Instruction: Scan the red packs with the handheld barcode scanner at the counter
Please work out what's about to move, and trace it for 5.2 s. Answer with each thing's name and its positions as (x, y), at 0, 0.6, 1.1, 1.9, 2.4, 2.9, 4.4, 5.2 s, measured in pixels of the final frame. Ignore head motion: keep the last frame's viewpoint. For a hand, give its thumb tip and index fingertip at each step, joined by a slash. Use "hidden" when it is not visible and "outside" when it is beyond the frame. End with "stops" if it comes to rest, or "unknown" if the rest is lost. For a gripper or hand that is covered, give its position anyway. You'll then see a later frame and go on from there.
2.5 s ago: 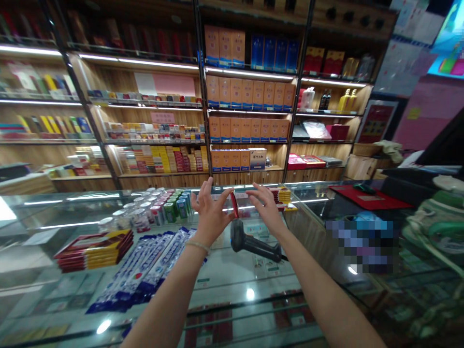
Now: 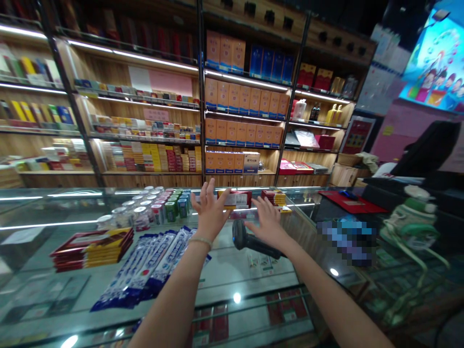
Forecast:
dark gray handheld barcode scanner: (253, 242) (250, 241) (254, 232) (255, 232) (251, 235) (250, 239) (253, 246) (253, 246)
left hand: (228, 209)/(229, 191) (227, 212)/(228, 192) (222, 209)/(222, 190) (224, 208)/(221, 190) (223, 209)/(222, 190) (223, 210)/(222, 191) (227, 207)/(223, 190) (241, 214)/(238, 195)
right hand: (247, 222)/(250, 202) (248, 250)/(248, 230) (255, 243)/(251, 228) (251, 238)/(253, 229) (248, 242)/(252, 233) (245, 247)/(250, 236) (247, 205)/(242, 202) (247, 214)/(248, 193)

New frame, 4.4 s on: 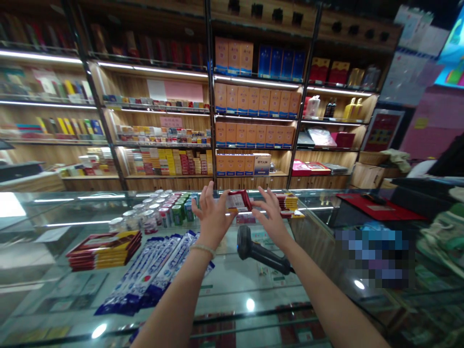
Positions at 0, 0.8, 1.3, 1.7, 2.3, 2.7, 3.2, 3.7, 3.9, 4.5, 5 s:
red and yellow flat pack: (237, 201) (244, 213) (246, 210) (250, 206) (248, 201) (250, 203) (205, 211) (128, 231) (108, 237) (109, 245) (112, 240)
left hand: (232, 210)/(228, 193) (246, 219)/(243, 198) (252, 223)/(241, 191) (242, 219)/(238, 192) (234, 212)/(234, 192) (232, 213)/(234, 192) (184, 226)/(185, 200) (100, 250)/(104, 220) (79, 255)/(84, 227) (79, 264)/(89, 241) (82, 265)/(94, 239)
right hand: (252, 209)/(247, 206) (253, 219)/(254, 196) (254, 218)/(255, 199) (263, 216)/(265, 201) (264, 211)/(265, 193) (264, 213)/(266, 194) (221, 223)/(225, 201) (145, 244)/(157, 217) (123, 249)/(141, 223) (114, 258)/(133, 236) (112, 262)/(135, 239)

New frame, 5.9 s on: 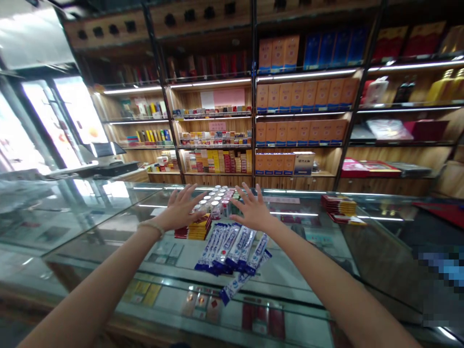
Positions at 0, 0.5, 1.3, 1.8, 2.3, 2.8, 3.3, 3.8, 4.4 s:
red and yellow flat pack: (349, 220) (349, 220) (348, 214) (347, 211) (348, 212) (347, 211) (350, 192) (328, 176) (306, 184)
left hand: (203, 211)/(206, 194) (257, 199)/(257, 185) (336, 200)/(323, 188) (342, 213)/(327, 198) (344, 216)/(328, 210) (344, 219)/(329, 211) (341, 203)/(328, 190) (313, 188)/(304, 175) (291, 195)/(287, 184)
right hand: (229, 217)/(230, 200) (287, 208)/(286, 193) (351, 201)/(355, 190) (351, 213)/(360, 202) (351, 213)/(362, 211) (354, 214)/(357, 213) (360, 195)/(362, 191) (336, 184)/(340, 178) (316, 192)/(320, 186)

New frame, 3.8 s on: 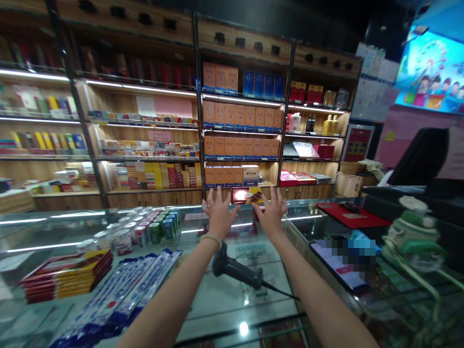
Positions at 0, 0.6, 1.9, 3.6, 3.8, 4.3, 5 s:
red and yellow flat pack: (247, 195) (228, 204) (222, 217) (230, 216) (228, 218) (226, 219) (217, 219)
left hand: (237, 207)/(231, 195) (217, 216)/(213, 205) (221, 223)/(217, 207) (227, 228)/(208, 201) (226, 230)/(221, 207) (220, 231)/(218, 211) (215, 229)/(214, 210)
right hand: (255, 202)/(260, 196) (239, 211)/(244, 205) (228, 220)/(228, 223) unknown

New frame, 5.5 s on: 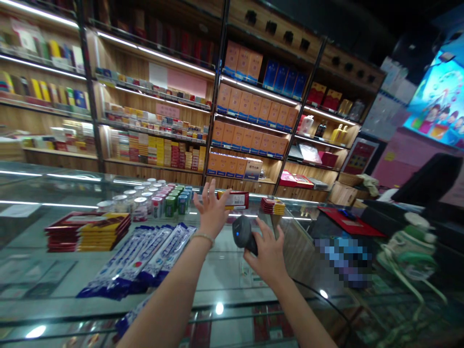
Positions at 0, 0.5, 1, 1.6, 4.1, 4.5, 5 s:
red and yellow flat pack: (233, 200) (233, 200) (233, 199) (234, 199) (251, 214) (249, 206) (251, 199)
dark gray handheld barcode scanner: (249, 240) (252, 239) (252, 237) (246, 245) (250, 253) stops
left hand: (227, 211)/(229, 192) (228, 210)/(229, 191) (228, 211)/(230, 191) (229, 211)/(230, 191) (249, 218)/(255, 201) (249, 217)/(246, 194) (244, 208)/(233, 188)

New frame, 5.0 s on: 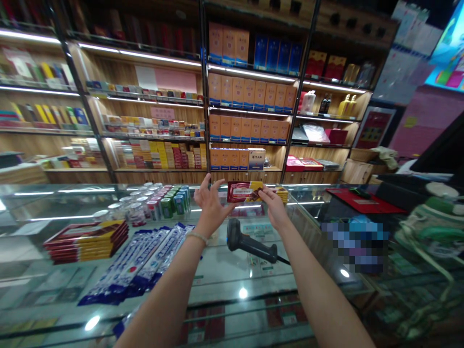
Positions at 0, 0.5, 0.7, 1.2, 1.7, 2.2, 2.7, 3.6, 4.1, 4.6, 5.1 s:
red and yellow flat pack: (245, 191) (243, 192) (241, 193) (240, 187) (211, 195) (135, 214) (20, 270) (44, 297) (43, 297) (44, 299) hidden
left hand: (238, 201)/(223, 182) (232, 202)/(224, 183) (230, 204)/(224, 185) (226, 198)/(221, 179) (199, 205)/(190, 186) (126, 226)/(118, 202) unknown
right hand: (259, 189)/(255, 192) (256, 192)/(255, 196) (254, 195)/(256, 197) (253, 189)/(256, 191) (223, 201)/(232, 195) (154, 220)/(171, 209) (56, 273)/(95, 240) (62, 308)/(72, 282) (60, 306)/(77, 274) (85, 273)/(98, 233) (181, 230)/(185, 204)

